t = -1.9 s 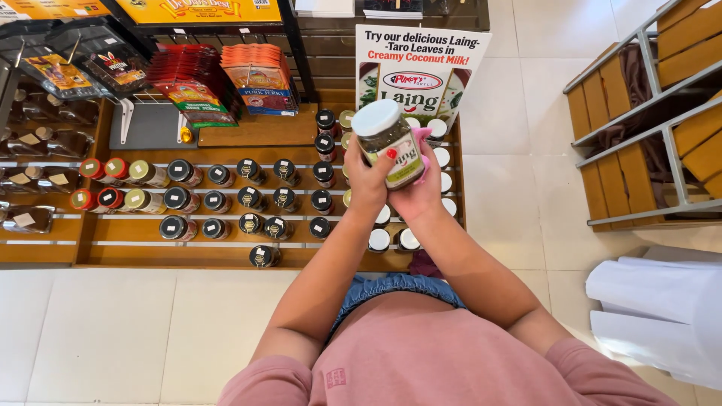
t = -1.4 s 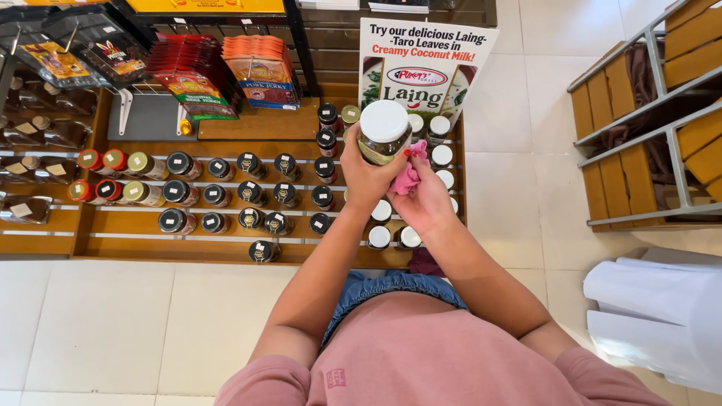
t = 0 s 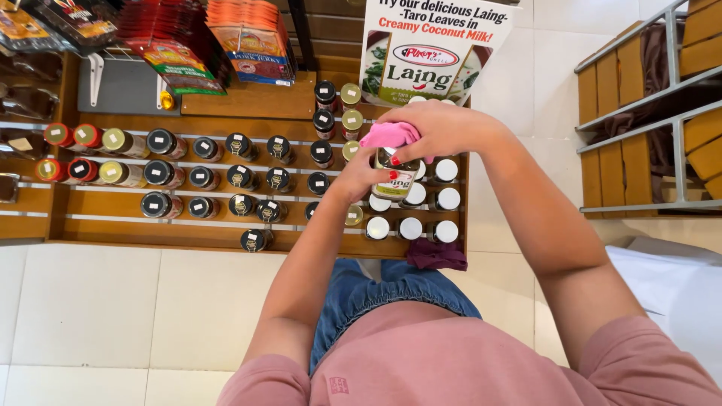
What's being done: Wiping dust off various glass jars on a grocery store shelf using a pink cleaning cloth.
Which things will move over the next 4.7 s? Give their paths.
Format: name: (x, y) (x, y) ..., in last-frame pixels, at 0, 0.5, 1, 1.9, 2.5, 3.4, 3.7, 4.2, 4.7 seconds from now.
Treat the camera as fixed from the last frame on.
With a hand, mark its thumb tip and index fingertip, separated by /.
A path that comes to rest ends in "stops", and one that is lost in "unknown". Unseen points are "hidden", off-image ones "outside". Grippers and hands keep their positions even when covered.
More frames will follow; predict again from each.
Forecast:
pink cleaning cloth: (389, 136) (384, 110) (387, 95) (373, 105) (371, 140) (411, 97) (405, 104) (414, 84) (421, 112)
white-lidded Laing jar: (396, 171) (380, 123) (387, 102) (371, 107) (375, 95) stops
white-lidded Laing jar: (417, 103) (417, 103) (417, 103) (417, 103) (417, 103) (410, 108) (407, 112) (407, 94) (414, 137)
left hand: (392, 174)/(400, 149) (392, 147)/(383, 113) (369, 177)/(367, 165) (359, 191)/(361, 181) (359, 186)/(363, 178) (362, 188)/(366, 185) (362, 192)/(366, 188) (376, 176)/(377, 166) (423, 164)/(418, 126)
right hand: (397, 159)/(379, 123) (399, 135)/(379, 104) (395, 115)/(391, 84) (381, 120)/(376, 95) (378, 148)/(371, 127) (417, 106)/(414, 82) (412, 122)/(407, 93) (418, 104)/(411, 72) (433, 134)/(405, 101)

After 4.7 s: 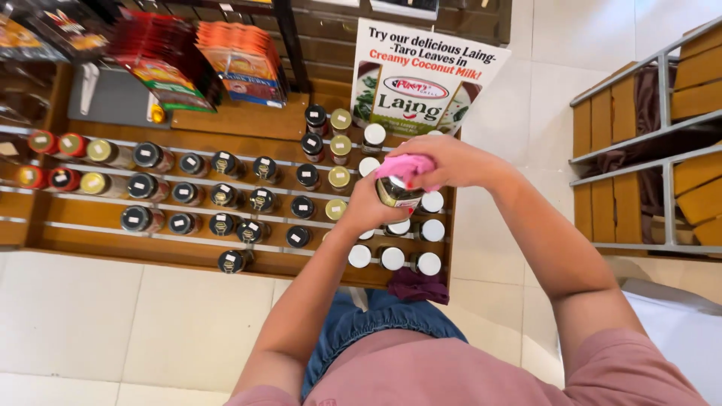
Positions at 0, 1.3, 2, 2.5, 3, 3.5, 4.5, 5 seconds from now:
pink cleaning cloth: (405, 168) (394, 210) (431, 189) (464, 197) (448, 202) (431, 208) (410, 178) (410, 156)
white-lidded Laing jar: (398, 189) hidden (407, 182) (415, 184) (432, 188) (403, 178) (417, 219) (407, 176)
left hand: (407, 212)/(405, 175) (407, 221)/(409, 196) (417, 196)/(406, 167) (418, 189)/(406, 160) (451, 210)/(414, 166) (408, 185)/(400, 170) (418, 216)/(418, 192) (414, 194)/(406, 163)
right hand: (415, 189)/(390, 157) (391, 216)/(385, 198) (435, 203)/(443, 173) (457, 212)/(449, 177) (436, 189)/(419, 182) (417, 226)/(431, 190) (424, 213)/(422, 181) (421, 183)/(416, 159)

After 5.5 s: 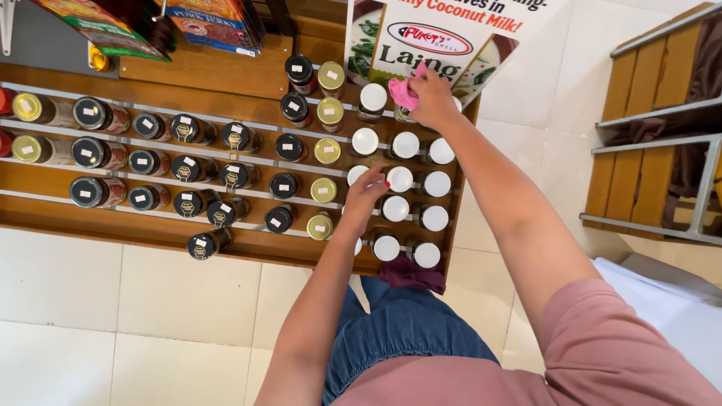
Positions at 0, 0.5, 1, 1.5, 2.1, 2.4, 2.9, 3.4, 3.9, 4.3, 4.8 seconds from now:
pink cleaning cloth: (404, 92) (392, 94) (391, 81) (388, 129) (394, 129) (391, 175) (492, 183) (434, 205) (462, 202) (477, 182) (440, 210)
white-lidded Laing jar: (406, 107) (397, 105) (395, 99) (404, 92) stops
white-lidded Laing jar: (404, 145) (404, 145) (404, 145) (401, 131) (392, 145) (397, 187) (418, 209) (420, 207) (422, 204) (421, 171) (396, 134)
left hand: (384, 184)/(379, 166) (374, 190)/(372, 172) (373, 191)/(374, 176) (373, 193)/(376, 184) (384, 184)/(368, 152) (407, 221)/(408, 174) (422, 248)/(430, 191) (438, 222)/(432, 179) (423, 253)/(447, 204) (434, 225)/(437, 176) (413, 189)/(438, 170)
right hand: (413, 114)/(409, 90) (407, 110)/(397, 87) (402, 90)/(397, 72) (397, 150)/(390, 118) (409, 153)/(397, 117) (415, 203)/(396, 159) (546, 180)/(508, 161) (397, 236)/(410, 202) (469, 197)/(427, 166) (491, 191)/(474, 144) (421, 245)/(433, 219)

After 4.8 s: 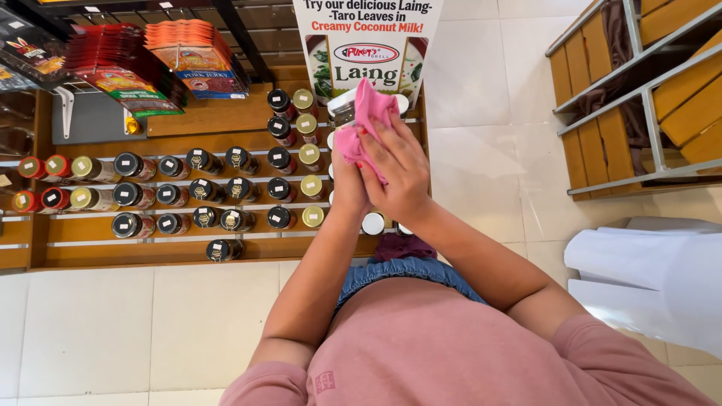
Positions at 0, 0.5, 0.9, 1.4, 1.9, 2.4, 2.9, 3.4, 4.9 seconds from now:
pink cleaning cloth: (368, 124) (394, 141) (418, 141) (421, 102) (390, 138) (382, 159) (380, 118) (379, 130) (364, 136)
white-lidded Laing jar: (349, 113) (364, 119) (374, 124) (381, 144) (366, 142) (359, 128) (372, 153) (360, 133) (354, 133)
left hand: (358, 131)/(374, 119) (358, 128)/(376, 106) (385, 140)/(367, 110) (388, 155)/(378, 122) (367, 156)/(368, 124) (359, 138)/(358, 118) (380, 160)/(370, 123) (373, 158)/(354, 126) (352, 208)/(355, 204)
right hand: (365, 158)/(364, 129) (380, 184)/(392, 146) (426, 124)/(400, 107) (432, 93)/(434, 58) (364, 157)/(373, 132) (369, 156)/(369, 146) (354, 117)/(352, 102) (375, 146)/(363, 122) (364, 145)/(359, 126)

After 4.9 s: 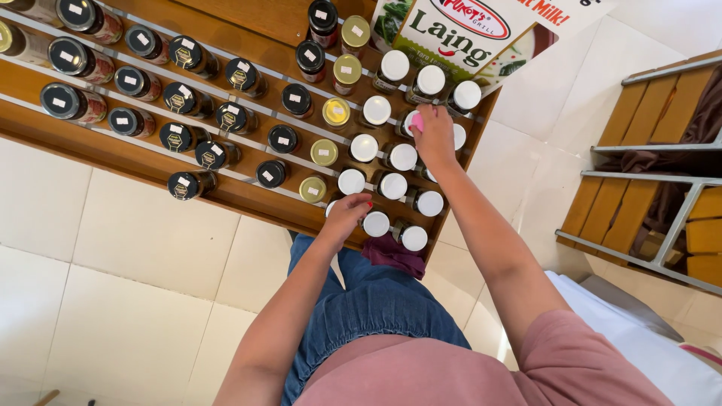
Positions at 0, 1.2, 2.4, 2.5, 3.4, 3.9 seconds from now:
pink cleaning cloth: (416, 122) (422, 155) (484, 195) (467, 213) (527, 202) (501, 234)
white-lidded Laing jar: (400, 157) (410, 151) (419, 167) (420, 169) (444, 152) (455, 116)
left hand: (368, 205)/(372, 197) (388, 201)/(379, 172) (420, 227)/(433, 186) (431, 223)/(438, 181) (462, 212)/(473, 171) (491, 198)/(491, 156)
right hand: (411, 133)/(416, 108) (420, 171)/(419, 140) (492, 183)/(495, 168) (463, 204)/(481, 191) (524, 220)/(558, 178) (462, 251)/(511, 238)

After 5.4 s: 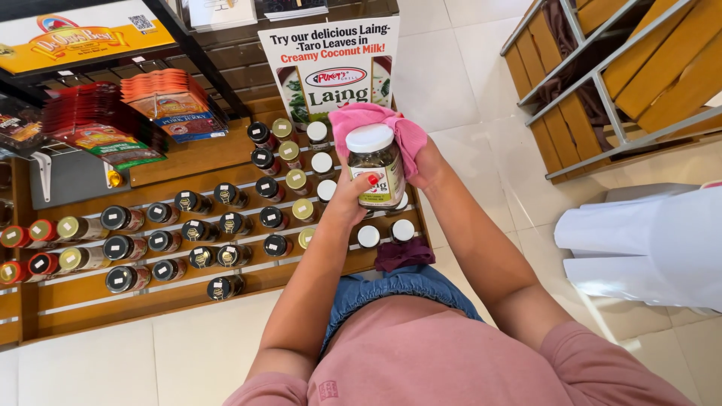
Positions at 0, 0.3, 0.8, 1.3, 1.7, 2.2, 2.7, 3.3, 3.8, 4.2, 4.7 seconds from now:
pink cleaning cloth: (384, 124) (383, 129) (368, 166) (362, 179) (361, 183) (361, 184) (359, 186) (362, 209) (362, 209) (356, 202) (368, 149)
white-lidded Laing jar: (376, 167) (370, 168) (362, 189) (354, 187) (356, 188) (355, 188) (354, 187) (357, 185) (357, 185) (357, 185) hidden
white-lidded Laing jar: hidden hidden hidden (375, 216) (375, 216) (375, 216) (375, 216) (373, 220) (367, 222) (358, 217) (362, 205)
left hand: (370, 176)/(358, 135) (365, 177)/(348, 129) (372, 197)/(368, 171) (368, 208)/(355, 167) (345, 231)/(343, 213) (335, 241)/(337, 228) (335, 241)/(338, 229) (335, 242)/(339, 230) (342, 244)/(344, 234) (370, 232)/(357, 199) (362, 218)/(352, 184)
right hand: (399, 117)/(381, 116) (383, 118)/(360, 121) (365, 185)/(359, 146) (366, 198)/(357, 167) (366, 202)/(360, 172) (367, 201)/(358, 174) (365, 198)/(358, 173) (368, 228)/(358, 204) (369, 227)/(359, 202) (360, 216)/(345, 190) (363, 153)/(358, 143)

